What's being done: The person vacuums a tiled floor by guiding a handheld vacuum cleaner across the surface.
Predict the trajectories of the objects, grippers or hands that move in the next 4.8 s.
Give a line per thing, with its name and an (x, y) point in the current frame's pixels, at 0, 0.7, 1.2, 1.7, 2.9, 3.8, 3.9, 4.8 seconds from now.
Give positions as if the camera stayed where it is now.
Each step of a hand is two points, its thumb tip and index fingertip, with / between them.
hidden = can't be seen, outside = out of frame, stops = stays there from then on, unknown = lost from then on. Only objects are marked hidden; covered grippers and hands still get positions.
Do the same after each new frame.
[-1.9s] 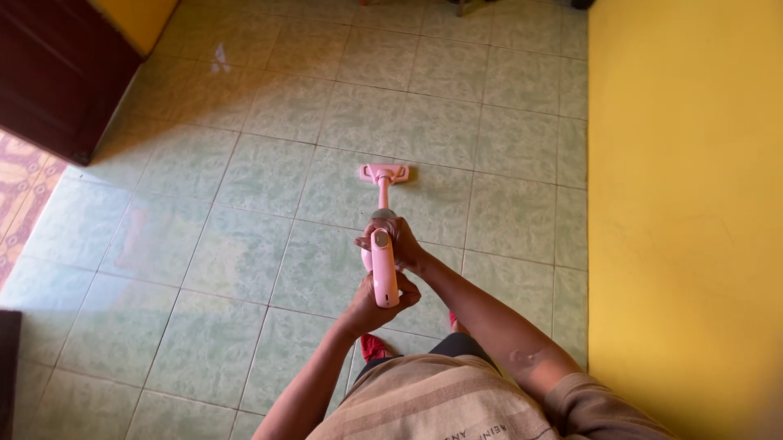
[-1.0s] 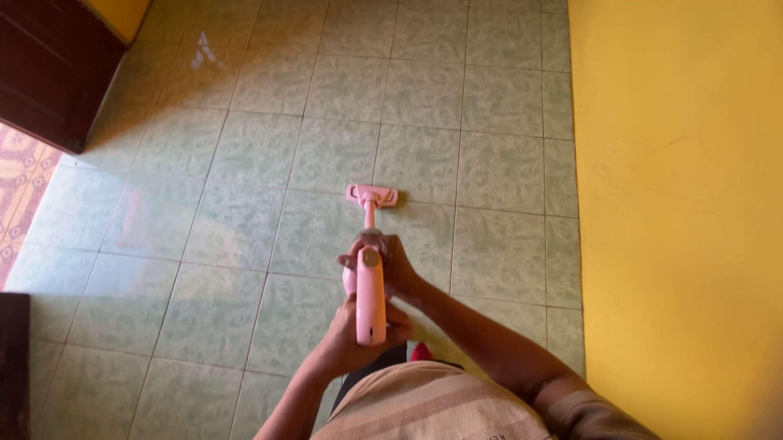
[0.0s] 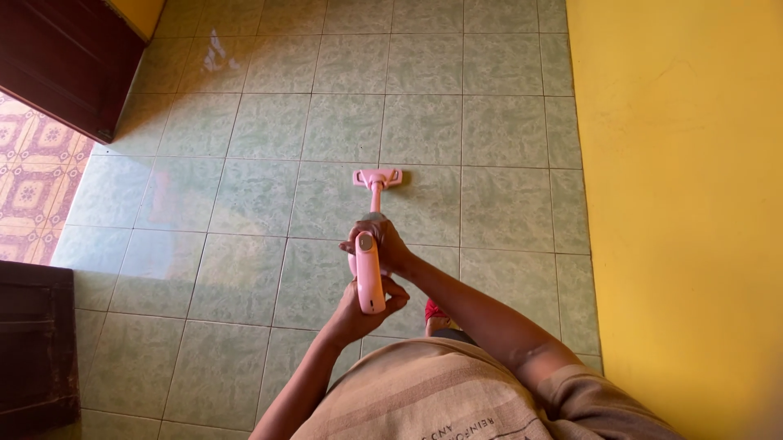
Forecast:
pink stick vacuum cleaner: (369, 231) (348, 293) (354, 344) (369, 303) (381, 215) (338, 214) (330, 222) (269, 259)
left hand: (401, 303)/(399, 297) (374, 376)/(372, 369) outside (372, 407)/(378, 393) (403, 284)/(403, 278) (375, 277)/(370, 281) (364, 288)/(358, 293) (292, 324)/(292, 321)
right hand: (341, 248)/(357, 246) (320, 302)/(333, 303) (324, 350)/(336, 355) (340, 306)/(359, 310) (355, 229)/(370, 228) (320, 231)/(331, 228) (309, 239)/(322, 236) (250, 267)/(263, 262)

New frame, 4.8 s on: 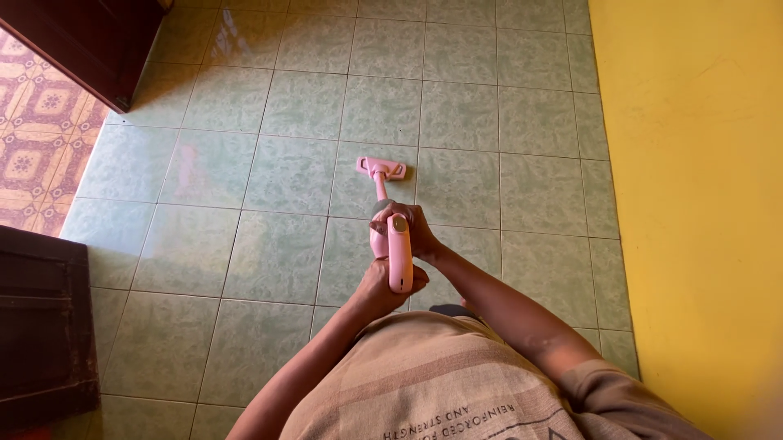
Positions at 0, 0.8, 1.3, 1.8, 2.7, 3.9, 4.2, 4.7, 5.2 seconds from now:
pink stick vacuum cleaner: (393, 218) (372, 187) (385, 152) (379, 154) (366, 131) (251, 196) (235, 203) (248, 200) (201, 227)
left hand: (421, 285)/(419, 282) (410, 246)/(413, 242) (430, 206)/(433, 202) (420, 211)/(416, 204) (410, 180)/(407, 176) (294, 258)/(281, 256) (277, 261)/(263, 262) (290, 253)/(278, 256) (250, 275)/(240, 278)
right hand: (370, 226)/(381, 222) (352, 204)/(354, 197) (368, 170)/(367, 167) (360, 176)/(359, 172) (351, 152)/(352, 149) (243, 218)/(245, 216) (224, 223)/(227, 221) (239, 215)/(241, 213) (194, 250)/(195, 246)

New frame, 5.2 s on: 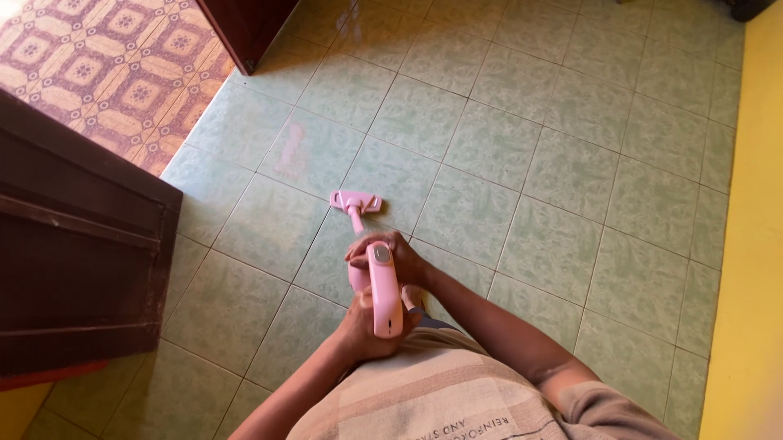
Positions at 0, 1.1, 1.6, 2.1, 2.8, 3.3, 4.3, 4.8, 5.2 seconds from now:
pink stick vacuum cleaner: (373, 248) (387, 163) (391, 141) (351, 144) (303, 151) (262, 168) (211, 132) (182, 91) (167, 79)
left hand: (414, 316)/(402, 315) (427, 220)/(413, 220) (430, 193)/(416, 197) (387, 201)/(371, 203) (335, 204)/(320, 205) (295, 225)/(281, 226) (243, 180)/(230, 184) (208, 127)/(198, 134) (192, 123)/(179, 127)
right hand: (354, 265)/(353, 260) (371, 186)/(371, 179) (377, 156)/(378, 153) (339, 159)/(340, 157) (290, 166)/(292, 162) (251, 185)/(253, 183) (200, 150)/(204, 148) (173, 111)/(177, 111) (161, 104)/(163, 102)

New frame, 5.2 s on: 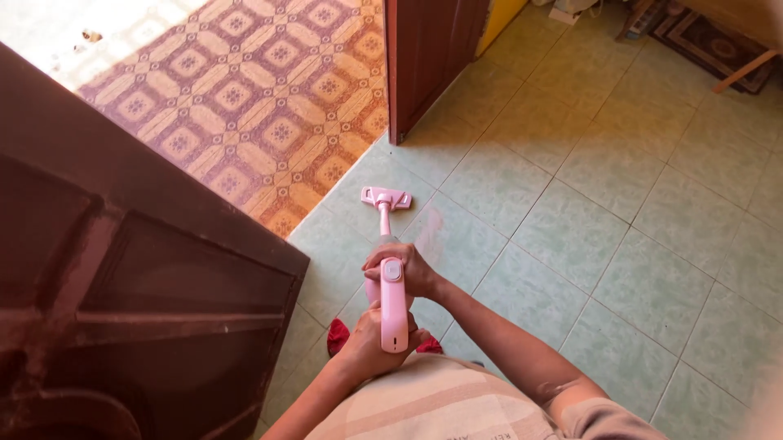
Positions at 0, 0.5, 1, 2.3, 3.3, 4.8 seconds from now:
pink stick vacuum cleaner: (389, 257) (353, 231) (338, 233) (346, 298) (318, 422) outside
left hand: (423, 336)/(406, 336) (376, 303)/(359, 303) (363, 299)/(349, 298) (398, 357)/(388, 363) outside outside
right hand: (372, 276)/(372, 271) (339, 246)/(340, 242) (327, 243)/(330, 241) (332, 317)/(333, 312) (295, 425)/(298, 418) outside

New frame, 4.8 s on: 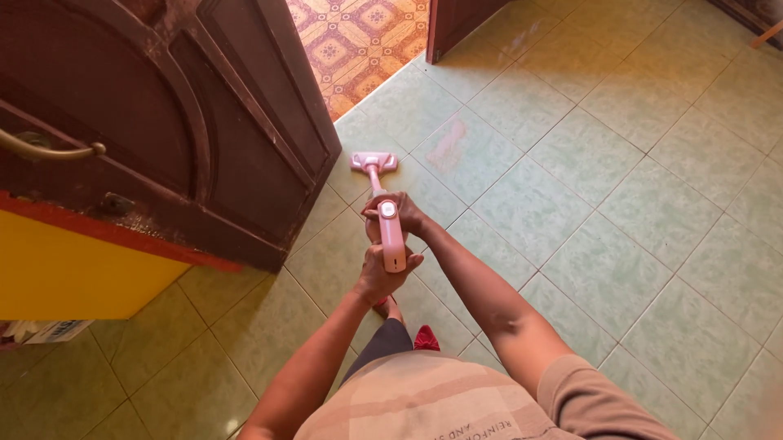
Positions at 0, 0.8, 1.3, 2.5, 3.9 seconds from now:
pink stick vacuum cleaner: (384, 205) (359, 321) (367, 320) (431, 282) (434, 290)
left hand: (419, 257)/(407, 260) (379, 402)/(368, 397) (372, 404)/(366, 398) (417, 353)/(414, 346) (413, 358)/(413, 352)
right hand: (364, 214)/(365, 213) (334, 323)/(339, 319) (342, 320)/(347, 315) (402, 279)/(406, 273) (406, 284)/(412, 281)

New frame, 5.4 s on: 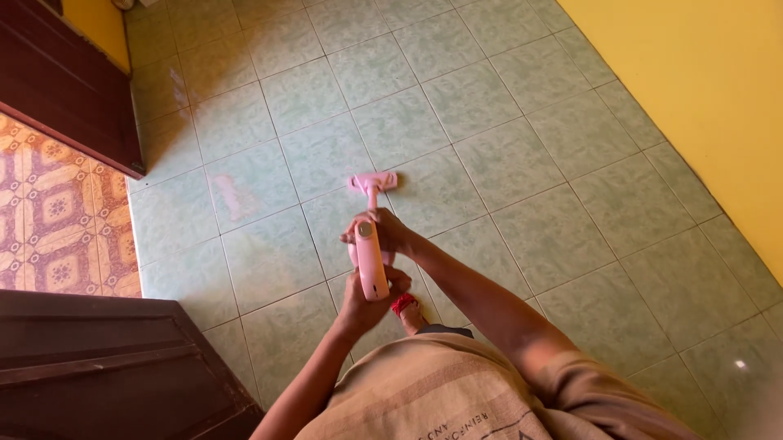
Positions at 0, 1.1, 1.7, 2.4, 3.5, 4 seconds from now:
pink stick vacuum cleaner: (367, 226) (474, 258) (527, 255) (527, 190) (500, 132) (537, 117)
left hand: (404, 287)/(404, 283) (515, 326)/(508, 324) (579, 331)/(571, 327) (560, 255)/(557, 251) (514, 190)/(512, 183) (544, 172)/(542, 166)
right hand: (343, 240)/(355, 236) (440, 267)/(447, 263) (489, 266)/(491, 262) (491, 205)/(497, 204) (469, 143)/(474, 145) (504, 127)/(509, 129)

